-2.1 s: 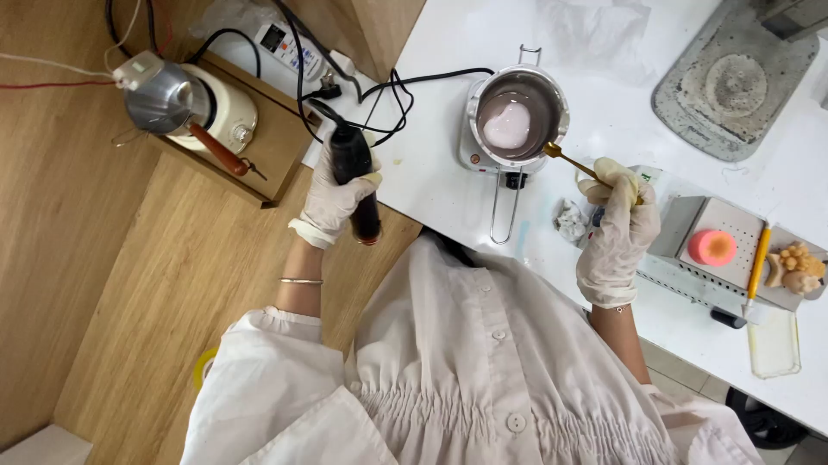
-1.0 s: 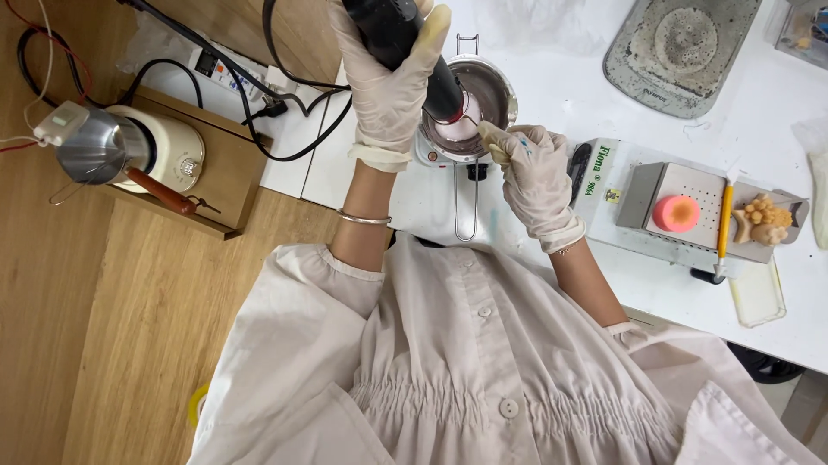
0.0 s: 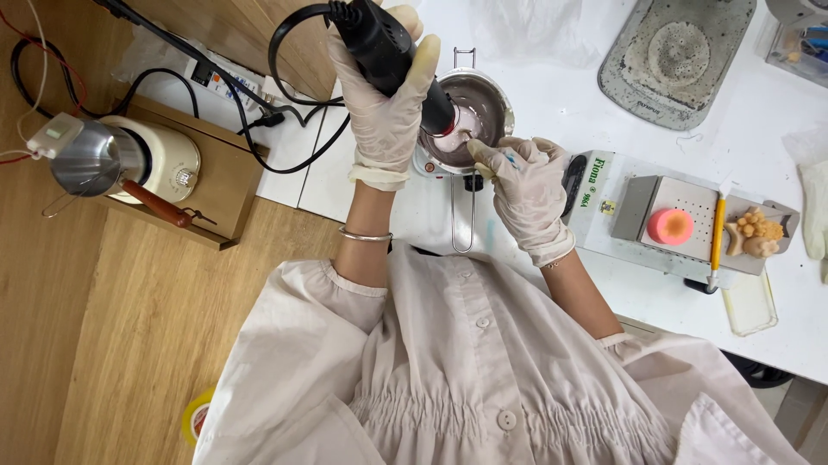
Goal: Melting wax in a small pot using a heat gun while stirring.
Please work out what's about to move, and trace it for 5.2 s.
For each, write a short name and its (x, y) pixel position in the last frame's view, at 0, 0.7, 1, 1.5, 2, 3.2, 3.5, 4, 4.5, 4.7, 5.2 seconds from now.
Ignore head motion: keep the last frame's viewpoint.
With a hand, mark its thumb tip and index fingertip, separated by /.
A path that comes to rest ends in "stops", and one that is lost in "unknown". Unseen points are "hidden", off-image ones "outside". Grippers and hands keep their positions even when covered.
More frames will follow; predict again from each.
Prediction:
black heat gun: (395, 65) (394, 71) (389, 81) (390, 85) (392, 83) (392, 82) (390, 82) (393, 82) (399, 81) stops
small gold stirring spoon: (475, 142) (478, 139) (473, 146) (471, 146) (479, 140) (500, 111) (503, 87) (503, 89) (501, 96) (500, 106) (501, 114)
left hand: (436, 53)/(378, 17) (437, 65)/(375, 28) (436, 75)/(370, 30) (435, 78)/(365, 29) (436, 76)/(370, 33) (435, 74)/(370, 38) (433, 77)/(366, 39) (438, 77)/(371, 41) (441, 90)/(369, 55) (448, 86)/(388, 57) (450, 90)/(379, 55)
right hand: (483, 163)/(473, 144) (493, 160)/(473, 135) (476, 163)/(467, 145) (476, 158)/(466, 141) (502, 161)/(486, 145) (507, 125)/(499, 118) (521, 87)/(513, 87) (529, 99)/(514, 92) (527, 101)/(519, 93) (521, 105)/(521, 107) (513, 100)/(504, 109)

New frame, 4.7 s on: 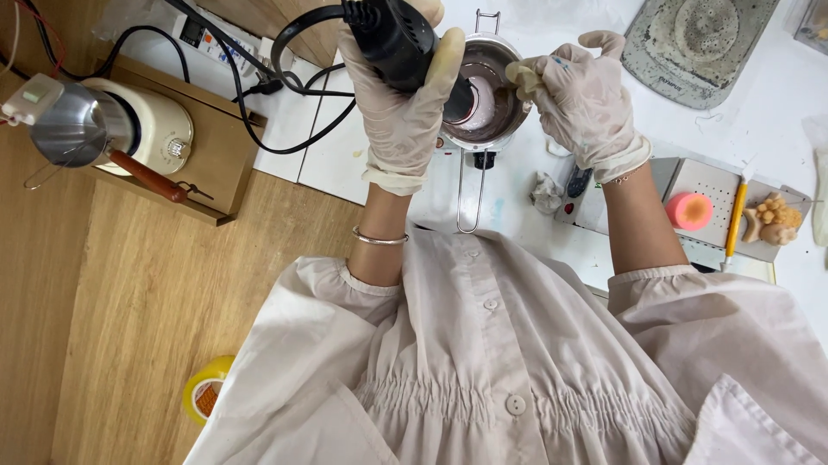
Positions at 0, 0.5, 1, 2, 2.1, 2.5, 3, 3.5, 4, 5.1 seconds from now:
small gold stirring spoon: (514, 83) (515, 91) (499, 98) (493, 95) (496, 92) (506, 87) (494, 95) (499, 90) (500, 94) (494, 102)
left hand: (463, 57)/(398, 23) (465, 62)/(388, 20) (448, 47)/(383, 16) (456, 60)/(373, 16) (453, 58)/(366, 14) (448, 53)/(359, 7) (450, 57)/(371, 17) (449, 58)/(358, 14) (447, 58)/(349, 9) (447, 52)/(366, 12)
right hand: (536, 82)/(536, 83) (529, 76)/(518, 85) (525, 89)/(510, 87) (511, 93)/(506, 97) (516, 91)/(511, 96) (543, 74)/(548, 80) (526, 97)/(522, 102) (521, 89)/(511, 89) (523, 97)/(511, 91) (511, 99)/(508, 103)

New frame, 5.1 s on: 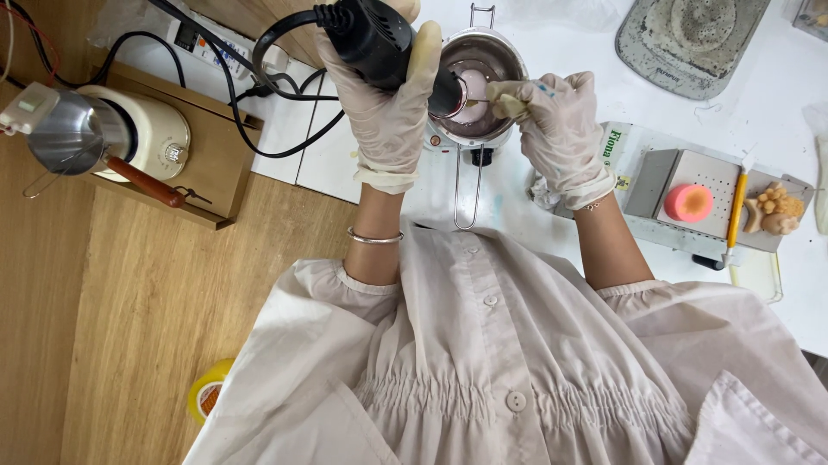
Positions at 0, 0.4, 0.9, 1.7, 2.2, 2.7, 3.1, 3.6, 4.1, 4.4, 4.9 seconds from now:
left hand: (437, 52)/(355, 15) (438, 59)/(341, 20) (436, 55)/(353, 18) (440, 54)/(362, 17) (438, 57)/(354, 19) (435, 56)/(346, 20) (433, 63)/(335, 23) (432, 56)/(344, 18) (431, 55)/(353, 19) (427, 55)/(344, 19) (430, 50)/(350, 16)

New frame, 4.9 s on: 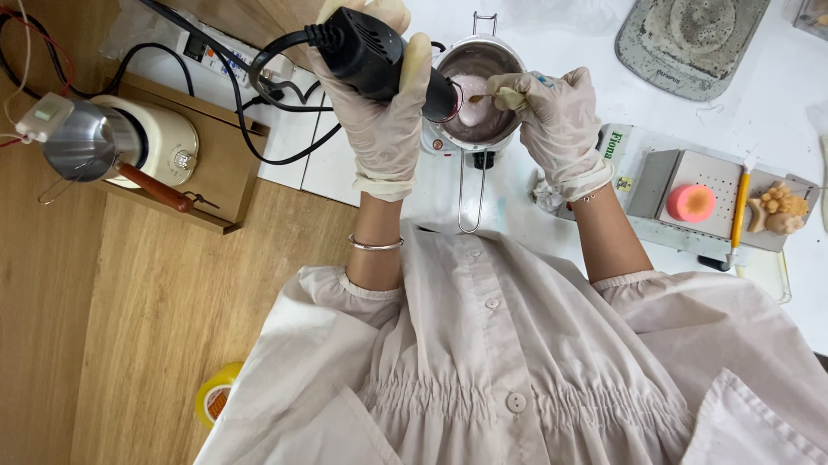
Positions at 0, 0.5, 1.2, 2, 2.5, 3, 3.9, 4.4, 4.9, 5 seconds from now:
small gold stirring spoon: (490, 96) (489, 92) (498, 87) (507, 85) (497, 90) (497, 93) (494, 95) (492, 90) (500, 79) (491, 77)
right hand: (518, 94)/(496, 88) (501, 90)/(509, 98) (517, 89)/(512, 89) (516, 82)/(510, 80) (509, 92)/(502, 88) (516, 92)/(506, 92) (517, 94)/(497, 90) (514, 92)/(501, 88) (508, 77)/(508, 79) (505, 79)/(505, 81)

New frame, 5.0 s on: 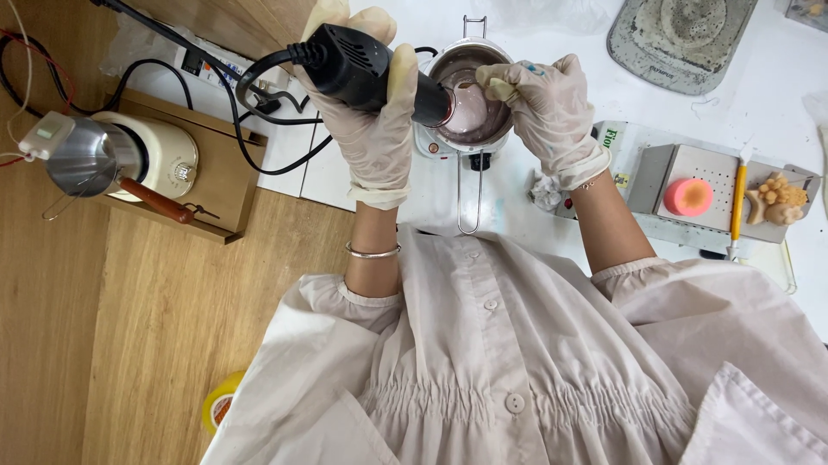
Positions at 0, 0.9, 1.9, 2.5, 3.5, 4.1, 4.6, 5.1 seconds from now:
small gold stirring spoon: (479, 83) (488, 93) (516, 88) (519, 89) (530, 95) (518, 97) (488, 104) (488, 95)
right hand: (492, 83)/(492, 85) (506, 88)/(495, 93) (531, 73)/(520, 76) (568, 63)/(550, 77) (566, 72)/(551, 84) (544, 80)/(525, 91) (509, 111)/(491, 90) (510, 101)/(493, 85)

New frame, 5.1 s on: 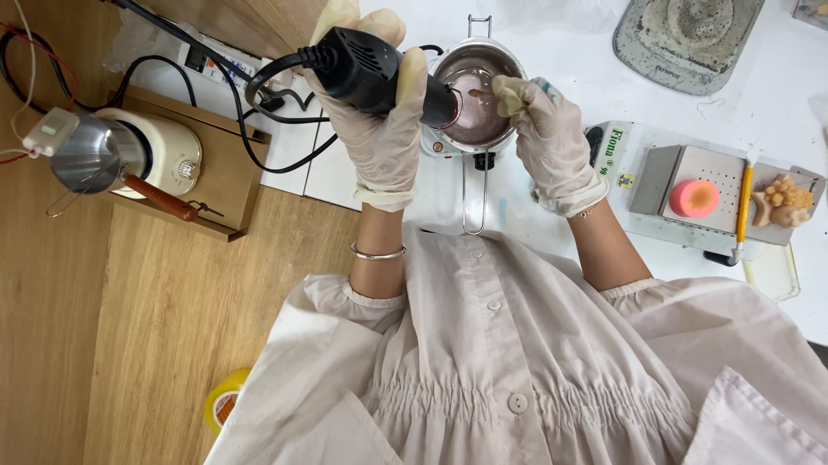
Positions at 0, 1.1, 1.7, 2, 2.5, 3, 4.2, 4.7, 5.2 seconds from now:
black heat gun: (382, 78) (380, 71) (397, 68) (404, 72) (413, 71) (418, 70) (424, 68) (428, 68) (418, 70)
small gold stirring spoon: (493, 94) (487, 110) (485, 124) (488, 129) (489, 129) (484, 137) (488, 135) (501, 135) (505, 138)
left hand: (422, 62)/(343, 30) (422, 54)/(344, 9) (445, 56)/(366, 4) (454, 64)/(380, 8) (464, 62)/(393, 7) (467, 66)/(394, 3) (472, 66)/(399, 9) (477, 66)/(405, 7) (466, 61)/(390, 5)
right hand: (515, 100)/(499, 84) (495, 130)/(489, 113) (483, 157)/(482, 129) (490, 162)/(484, 132) (504, 166)/(483, 135) (481, 167)/(477, 139) (488, 163)/(488, 135) (502, 166)/(503, 136) (504, 170)/(508, 142)

